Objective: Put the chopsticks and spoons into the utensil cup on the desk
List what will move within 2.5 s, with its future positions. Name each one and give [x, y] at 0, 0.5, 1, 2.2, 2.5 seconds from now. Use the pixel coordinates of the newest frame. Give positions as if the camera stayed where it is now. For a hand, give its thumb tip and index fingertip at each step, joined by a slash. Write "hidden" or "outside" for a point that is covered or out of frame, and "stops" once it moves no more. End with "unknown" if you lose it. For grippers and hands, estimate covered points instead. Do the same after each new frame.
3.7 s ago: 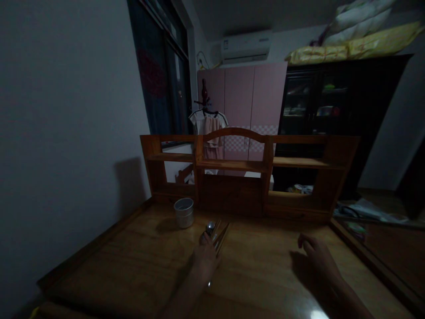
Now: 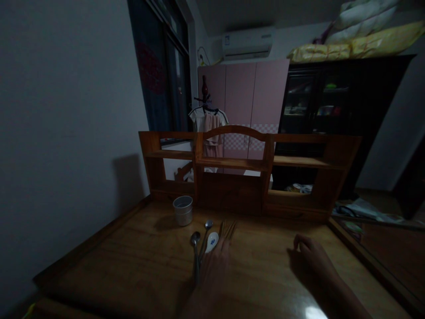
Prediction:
grey utensil cup: [183, 210] [183, 210] [183, 210] [263, 227] [264, 228]
left hand: [221, 250]/[230, 245] [165, 200]/[157, 192] [190, 208]/[174, 199] [275, 241]/[259, 216] [259, 217]/[247, 208]

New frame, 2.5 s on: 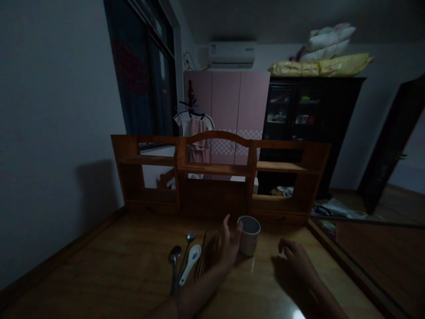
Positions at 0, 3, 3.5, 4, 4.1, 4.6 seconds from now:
bunch of wooden chopsticks: [205, 261] [198, 275] [199, 276] [206, 274] stops
left hand: [243, 225]/[232, 215] [179, 298]/[183, 285] [173, 298]/[178, 295] [192, 298]/[189, 307] [198, 299]/[194, 305] [202, 303]/[199, 288]

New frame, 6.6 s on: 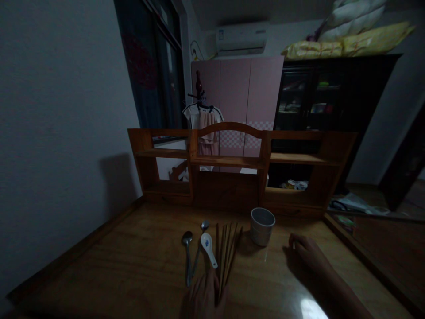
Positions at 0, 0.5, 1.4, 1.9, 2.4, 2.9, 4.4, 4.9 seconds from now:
bunch of wooden chopsticks: [225, 261] [224, 260] [224, 261] [224, 262] [224, 261] [221, 260] [214, 262] [214, 262]
left hand: [221, 283]/[217, 286] [217, 281]/[215, 290] [214, 282]/[214, 290] [209, 284]/[213, 286] [223, 287]/[216, 285] [211, 286]/[214, 290] [201, 288]/[207, 278] [183, 270]/[189, 273]

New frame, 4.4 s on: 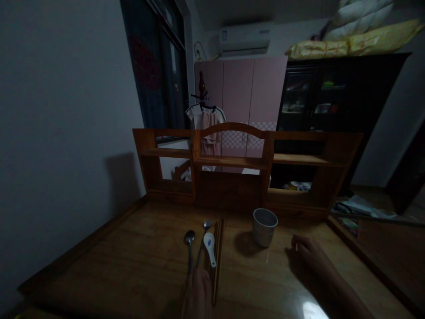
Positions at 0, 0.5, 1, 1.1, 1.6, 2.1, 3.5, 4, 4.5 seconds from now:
left hand: [203, 287]/[209, 278] [185, 268]/[192, 272] [192, 263]/[192, 269] stops

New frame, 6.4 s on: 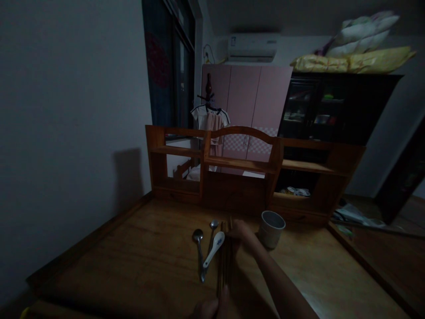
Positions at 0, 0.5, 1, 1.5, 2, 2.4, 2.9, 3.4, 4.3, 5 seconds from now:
bunch of wooden chopsticks: hidden [229, 248] [250, 242] [269, 259] [268, 260] [268, 258] [271, 258] stops
light wooden chopstick: hidden hidden hidden hidden hidden hidden hidden [223, 256] [222, 250] [241, 244]

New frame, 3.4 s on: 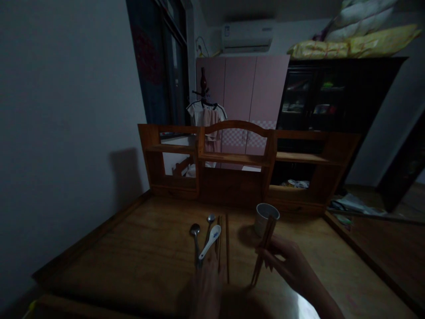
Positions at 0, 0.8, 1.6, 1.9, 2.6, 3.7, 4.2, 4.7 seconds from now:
light wooden chopstick: [218, 248] [218, 242] [235, 236] [237, 236] [258, 245] hidden hidden hidden
left hand: [219, 262]/[218, 254] [212, 261]/[216, 262] [234, 262]/[234, 268] [247, 259]/[249, 265] [251, 275]/[259, 275] unknown
right hand: [260, 249]/[259, 254] [259, 249]/[259, 255] [259, 248]/[258, 254] [259, 247]/[261, 254] [260, 248]/[258, 250] [261, 242]/[255, 228] [258, 235]/[261, 237] [256, 236]/[258, 238]

